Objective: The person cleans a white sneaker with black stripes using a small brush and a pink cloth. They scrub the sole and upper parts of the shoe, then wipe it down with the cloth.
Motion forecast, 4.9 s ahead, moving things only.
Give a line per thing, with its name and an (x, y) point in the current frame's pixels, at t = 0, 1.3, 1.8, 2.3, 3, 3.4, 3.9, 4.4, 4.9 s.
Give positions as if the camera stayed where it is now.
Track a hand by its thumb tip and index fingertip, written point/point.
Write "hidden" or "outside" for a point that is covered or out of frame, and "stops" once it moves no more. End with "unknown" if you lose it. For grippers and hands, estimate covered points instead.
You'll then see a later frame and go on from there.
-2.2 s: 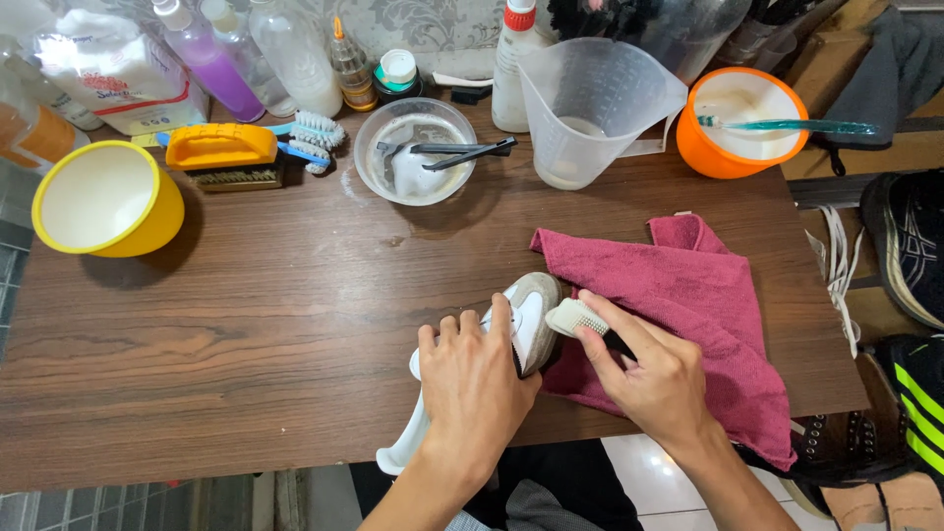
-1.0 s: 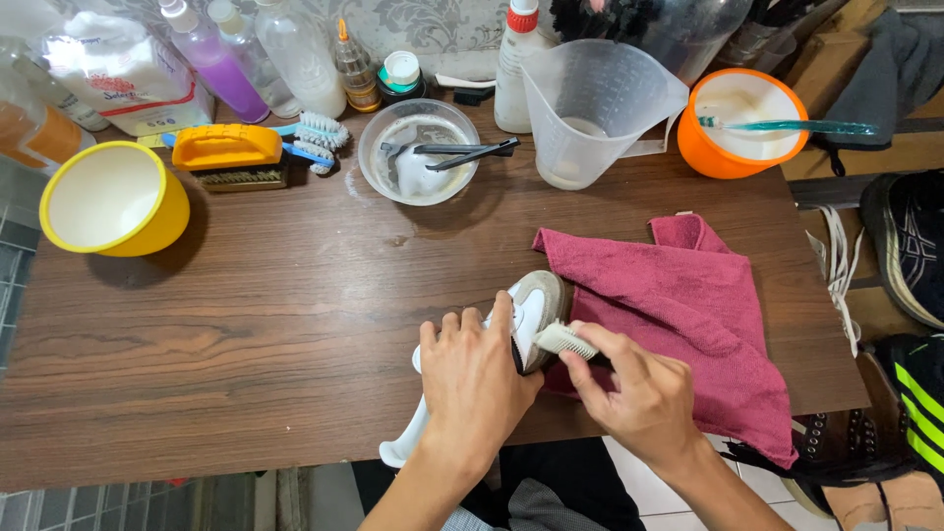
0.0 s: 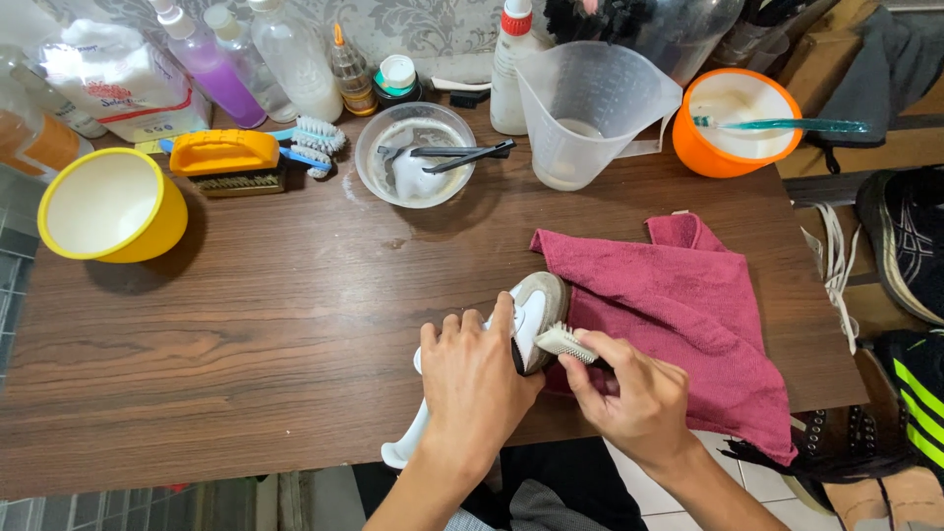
white sneaker with black stripes: (478, 366) (478, 364) (480, 363) (485, 370) (486, 395) (496, 400) (497, 397) (494, 390) (487, 389)
small white scrubbing brush: (571, 345) (578, 325) (581, 326) (642, 303) (652, 356) (633, 373) (649, 340) (638, 349) (635, 367)
left hand: (537, 374)/(500, 299) (538, 372)/(504, 305) (539, 375)/(507, 308) (541, 388)/(518, 304) (544, 431)/(557, 334) (590, 406)/(568, 325) (584, 397)/(575, 324) (577, 398)/(581, 322) (565, 396)/(580, 325)
right hand: (566, 350)/(585, 333) (573, 336)/(590, 320) (576, 335)/(592, 315) (638, 313)/(666, 288) (651, 369)/(674, 339) (634, 376)/(643, 352) (648, 345)/(657, 322) (635, 348)/(649, 326) (631, 358)/(645, 337)

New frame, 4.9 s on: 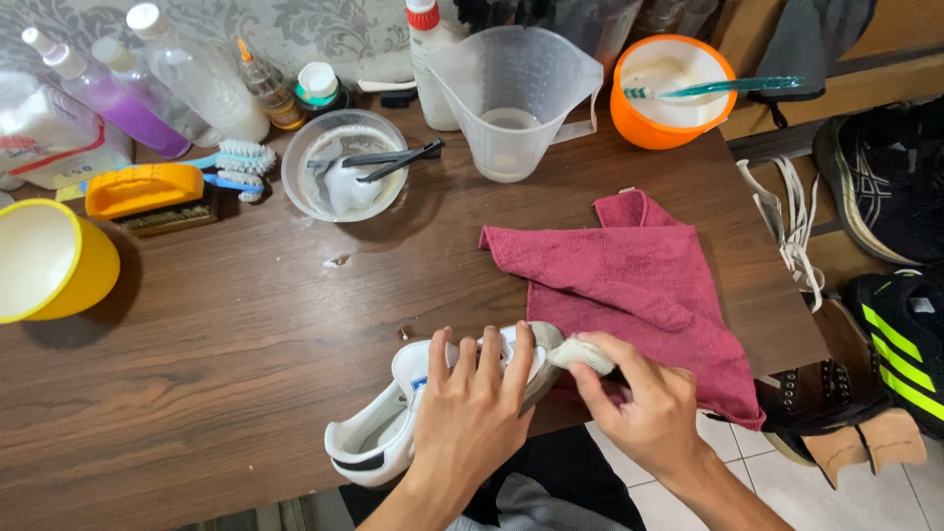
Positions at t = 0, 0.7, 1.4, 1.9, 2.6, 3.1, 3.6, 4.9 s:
white sneaker with black stripes: (440, 398) (437, 425) (431, 415) (431, 420) (430, 415) (429, 415) stops
small white scrubbing brush: (584, 355) (567, 399) (560, 395) (554, 384) stops
left hand: (523, 392)/(523, 321) (545, 414)/(497, 326) (534, 398)/(495, 324) (537, 395)/(494, 326) (537, 396)/(497, 328) (533, 399)/(497, 328) (531, 407)/(499, 329) (526, 415)/(504, 331)
right hand: (580, 347)/(591, 323) (578, 427)/(573, 399) (564, 422)/(559, 400) (553, 407)/(551, 387) (555, 409)/(550, 389) (555, 411)/(551, 391) (554, 400)/(553, 378) (558, 405)/(552, 386)

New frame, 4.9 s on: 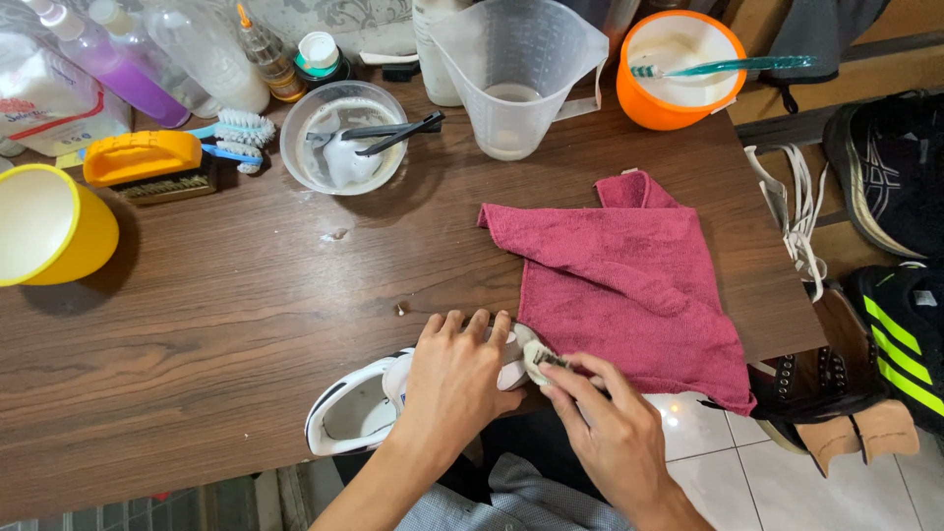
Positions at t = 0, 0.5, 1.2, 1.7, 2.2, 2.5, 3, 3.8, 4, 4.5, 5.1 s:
white sneaker with black stripes: (419, 388) (419, 376) (416, 382) (418, 380) (417, 380) (416, 380) (415, 379) (413, 378) (416, 374) (401, 365) (400, 361)
small white scrubbing brush: (546, 364) (569, 345) (548, 356) (556, 399) (553, 395) (552, 389) (554, 399) (552, 368) (564, 381) (538, 361) (520, 355)
left hand: (521, 395)/(503, 311) (521, 406)/(508, 322) (520, 402)/(507, 322) (523, 401)/(511, 323) (516, 403)/(511, 321) (518, 399)/(510, 318) (514, 407)/(511, 320) (513, 404)/(507, 322) (518, 398)/(507, 316) (498, 380)/(485, 303) (497, 366)/(481, 299)
right hand: (552, 384)/(548, 365) (579, 371)/(572, 348) (560, 380)/(553, 358) (563, 420)/(562, 398) (555, 417)/(555, 394) (555, 409)/(555, 388) (558, 418)/(559, 397) (562, 390)/(560, 367) (569, 409)/(569, 384) (542, 382)/(541, 358) (520, 371)/(522, 351)

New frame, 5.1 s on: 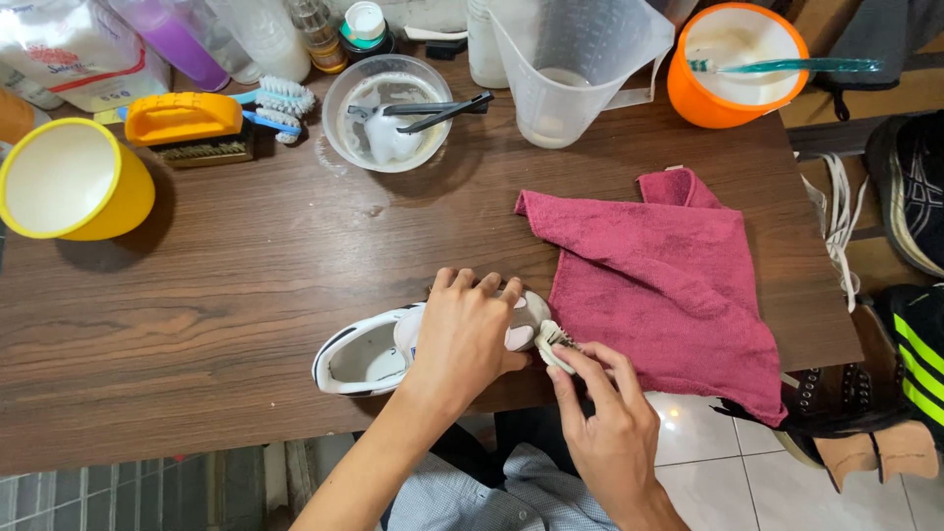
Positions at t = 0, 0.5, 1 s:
small white scrubbing brush: (556, 347) (572, 316) (557, 342)
right hand: (554, 363)/(558, 343) (569, 345)/(574, 324) (556, 361)/(558, 341)

